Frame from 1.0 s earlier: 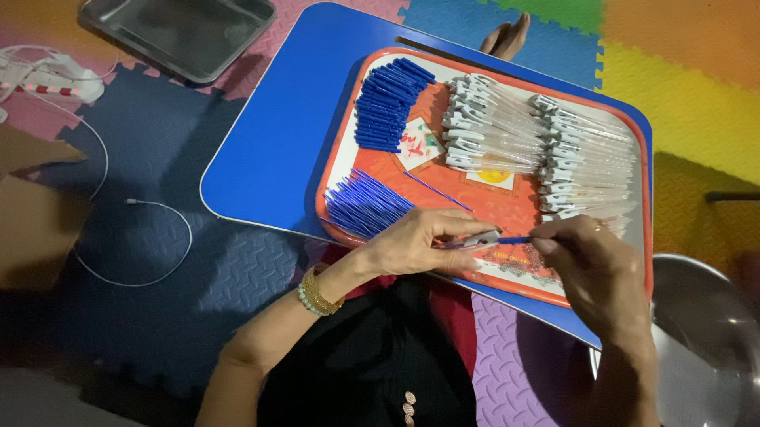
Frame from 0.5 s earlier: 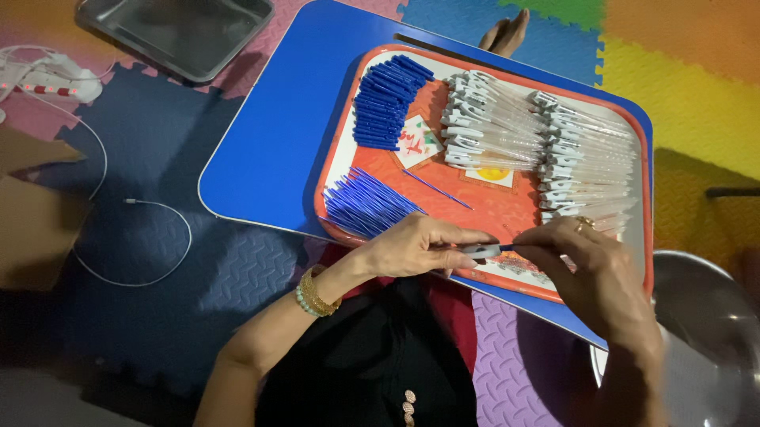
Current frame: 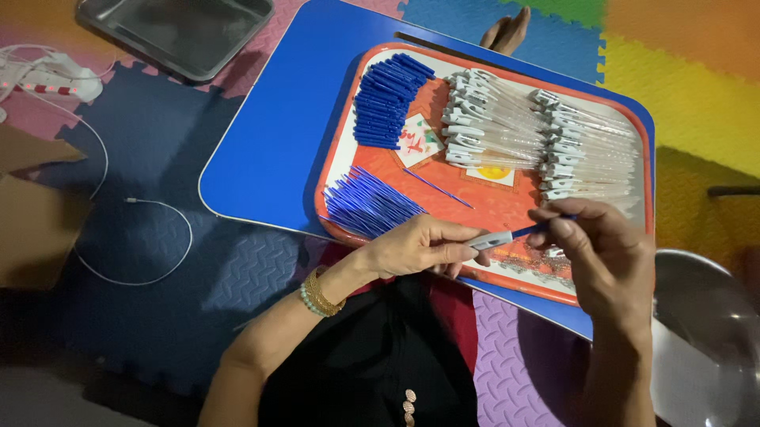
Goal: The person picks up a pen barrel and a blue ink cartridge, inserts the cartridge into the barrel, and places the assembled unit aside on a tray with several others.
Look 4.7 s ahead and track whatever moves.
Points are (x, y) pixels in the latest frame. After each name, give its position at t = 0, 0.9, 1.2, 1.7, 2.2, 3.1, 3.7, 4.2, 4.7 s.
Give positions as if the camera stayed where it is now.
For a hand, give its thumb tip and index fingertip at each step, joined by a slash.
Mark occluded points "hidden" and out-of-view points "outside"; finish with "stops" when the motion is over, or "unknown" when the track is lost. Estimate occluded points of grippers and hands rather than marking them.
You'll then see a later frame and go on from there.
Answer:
clear pen barrel with white clip: (477, 244) (482, 237) (509, 238) (596, 280) (616, 308) (658, 366) stops
clear pen barrel with white clip: hidden hidden hidden hidden hidden (463, 169) (489, 175) stops
thin blue ink cartridge: (438, 189) (438, 189) (438, 189) (438, 189) (438, 189) (438, 189) (448, 200) (456, 203) (459, 208)
left hand: (472, 255)/(495, 249) (481, 250)/(496, 226) (506, 254)/(522, 232) (525, 270)/(535, 244) (397, 182)/(399, 164) (431, 188)/(431, 159) (442, 199)/(441, 191) (452, 204)/(451, 202) (451, 205)/(452, 205)
right hand: (555, 222)/(549, 209) (529, 228)/(523, 224) (527, 237)/(557, 213) (631, 293)/(625, 260) (731, 354)/(729, 333) (456, 181)/(462, 170) (509, 224)/(516, 219) (502, 224)/(503, 216) (496, 228)/(492, 223)

